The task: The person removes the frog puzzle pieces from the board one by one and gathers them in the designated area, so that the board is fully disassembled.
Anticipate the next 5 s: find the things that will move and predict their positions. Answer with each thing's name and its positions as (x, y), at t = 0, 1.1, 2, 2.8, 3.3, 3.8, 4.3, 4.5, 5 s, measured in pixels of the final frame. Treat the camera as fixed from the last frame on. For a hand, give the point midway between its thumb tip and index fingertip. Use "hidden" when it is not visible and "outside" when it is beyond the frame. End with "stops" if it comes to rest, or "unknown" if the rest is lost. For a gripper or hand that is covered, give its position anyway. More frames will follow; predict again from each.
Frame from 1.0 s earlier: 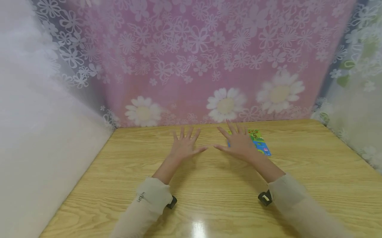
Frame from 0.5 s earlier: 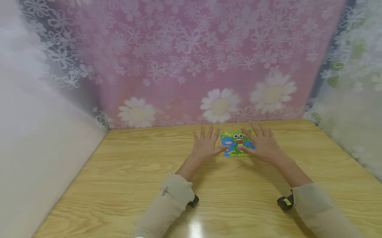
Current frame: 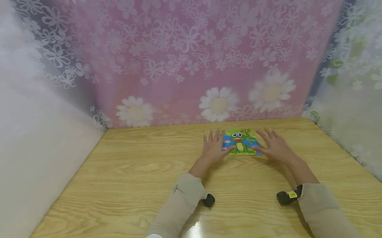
frog puzzle board: (241, 142) (238, 143) (223, 148) (209, 154) (202, 157) (196, 160) (191, 163) (189, 164) (185, 167)
green and blue corner puzzle piece: (227, 134) (224, 135) (210, 140) (196, 145) (189, 148) (183, 151) (179, 153) (177, 154) (173, 156)
frog eyes puzzle piece: (237, 135) (235, 136) (222, 140) (208, 146) (201, 148) (195, 151) (191, 154) (189, 155) (185, 158)
puzzle piece with red-flowered tree: (248, 134) (246, 134) (231, 138) (219, 143) (212, 146) (206, 149) (203, 151) (201, 152) (197, 155)
blue puzzle piece with pink lotus: (227, 141) (225, 142) (211, 148) (196, 154) (189, 157) (183, 160) (178, 163) (176, 164) (172, 167)
left hand: (234, 137) (231, 147) (216, 152) (201, 159) (194, 162) unknown
right hand: (258, 138) (253, 148) (239, 153) (226, 160) (219, 164) (213, 167) (208, 170) (206, 171) (203, 175)

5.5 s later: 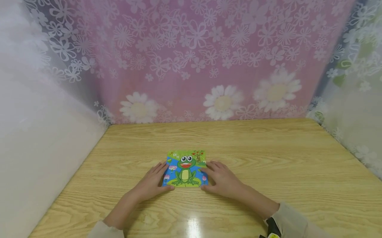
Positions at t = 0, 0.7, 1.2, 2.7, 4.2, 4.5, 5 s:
green and blue corner puzzle piece: (174, 157) (173, 158) (173, 158) (173, 157) (173, 157) (174, 157) (189, 153)
right hand: (205, 177) (198, 170) (181, 159) (179, 156) (178, 157) (179, 156) (194, 152)

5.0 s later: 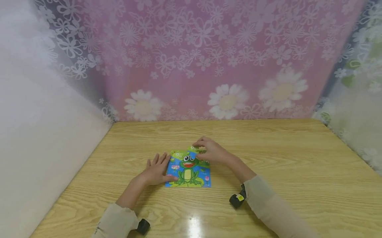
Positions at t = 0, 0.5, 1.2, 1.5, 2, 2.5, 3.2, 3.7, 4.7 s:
green and blue corner puzzle piece: (193, 151) (211, 150) (220, 156) stops
right hand: (198, 151) (215, 149) (224, 154) (224, 155) (224, 156) (224, 154) (201, 154) (193, 156) (192, 156)

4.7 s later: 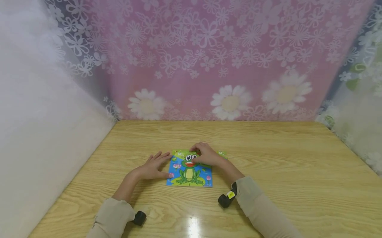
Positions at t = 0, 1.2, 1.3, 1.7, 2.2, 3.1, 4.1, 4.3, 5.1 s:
frog eyes puzzle piece: (191, 157) (192, 156) (192, 156) (198, 153) (215, 152) (240, 152) (240, 156) stops
right hand: (194, 155) (194, 155) (194, 155) (200, 152) (216, 151) (242, 152) (243, 156) (243, 157) (234, 153)

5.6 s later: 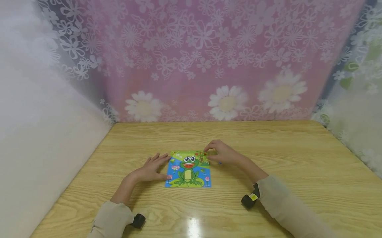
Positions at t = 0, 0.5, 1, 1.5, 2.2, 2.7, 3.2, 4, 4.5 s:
puzzle piece with red-flowered tree: (202, 157) (202, 157) (202, 156) (203, 157) (202, 157) (205, 156) (221, 153) (248, 152) (254, 155)
right hand: (209, 155) (203, 156) (204, 156) (204, 157) (204, 157) (209, 154) (225, 151) (252, 149) (257, 154)

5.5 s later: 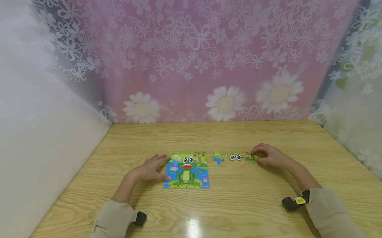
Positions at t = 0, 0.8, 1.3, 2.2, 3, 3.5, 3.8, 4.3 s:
blue puzzle piece with pink lotus: (174, 169) (174, 169) (174, 169) (174, 169) (174, 168) (174, 168) (176, 167) (190, 163)
right hand: (256, 157) (230, 154) (203, 158) (181, 167) (182, 166) (182, 167) (184, 166) (199, 162)

